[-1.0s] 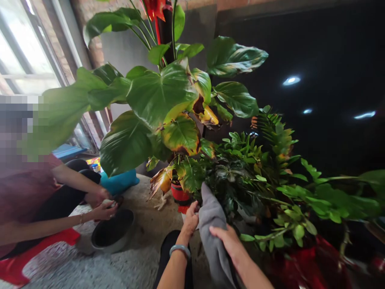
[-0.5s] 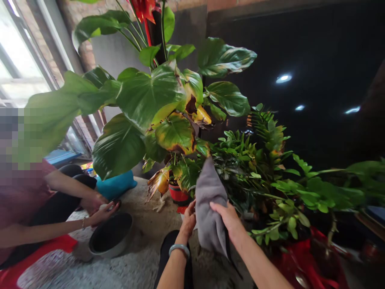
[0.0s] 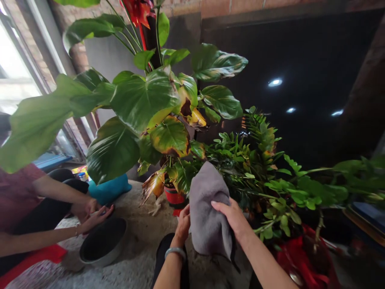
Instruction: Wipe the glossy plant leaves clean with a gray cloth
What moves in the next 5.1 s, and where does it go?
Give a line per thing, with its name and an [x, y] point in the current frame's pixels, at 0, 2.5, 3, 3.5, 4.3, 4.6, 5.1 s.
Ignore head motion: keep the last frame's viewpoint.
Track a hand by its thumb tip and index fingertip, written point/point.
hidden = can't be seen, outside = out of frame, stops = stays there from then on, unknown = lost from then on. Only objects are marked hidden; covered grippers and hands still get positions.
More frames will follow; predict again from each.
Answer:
gray cloth: [210, 210] [196, 248] [204, 227] [201, 205] [237, 255] [264, 184] [218, 253]
right hand: [211, 207]/[211, 202] [195, 240]/[196, 230] [200, 227]/[200, 222] [201, 204]/[203, 200] [240, 237]/[240, 237] [270, 182]/[272, 180] [226, 255]/[222, 241]

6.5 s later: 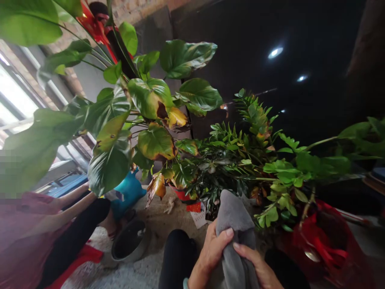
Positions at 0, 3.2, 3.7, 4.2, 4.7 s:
gray cloth: [235, 238] [196, 204] [195, 182] [197, 194] [239, 197]
left hand: [231, 230]/[233, 226] [195, 197]/[196, 192] [196, 199]/[198, 193] stops
right hand: [233, 241]/[222, 235] [195, 196]/[192, 201] [193, 185]/[198, 184] [194, 196]/[200, 191] [237, 189]/[241, 187]

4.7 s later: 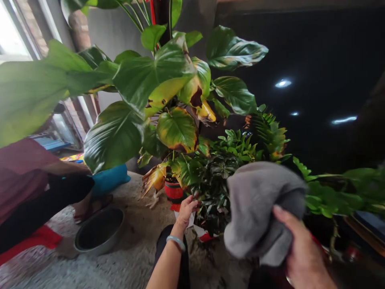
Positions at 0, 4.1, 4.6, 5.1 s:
gray cloth: [263, 212] [213, 249] [230, 247] [232, 244]
left hand: [200, 201]/[200, 197] [193, 208]/[191, 205] [233, 254]/[225, 228] [236, 252]/[229, 237]
right hand: [267, 204]/[263, 201] [215, 244]/[215, 241] [226, 248]/[227, 241] unknown

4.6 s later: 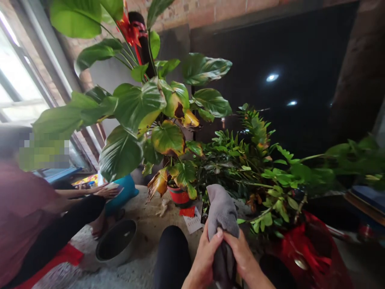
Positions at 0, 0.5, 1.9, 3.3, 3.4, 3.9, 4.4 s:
gray cloth: [222, 227] [225, 225] [237, 219] [227, 179] [238, 206] [225, 190] [195, 172]
left hand: [221, 230]/[219, 214] [226, 229]/[224, 221] [229, 218]/[230, 202] [226, 191]/[225, 176] [230, 214]/[236, 198] [222, 203]/[222, 186] [201, 181]/[194, 169]

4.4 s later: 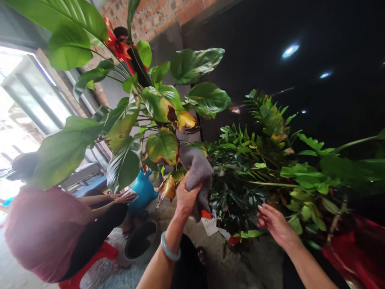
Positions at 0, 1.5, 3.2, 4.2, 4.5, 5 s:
gray cloth: [197, 177] [202, 211] [253, 208] [252, 238] [239, 192] [202, 167]
left hand: [203, 187]/[197, 174] [198, 208]/[189, 193] [240, 217]/[243, 192] [237, 238]/[244, 213] [236, 210]/[236, 189] [203, 185]/[196, 169]

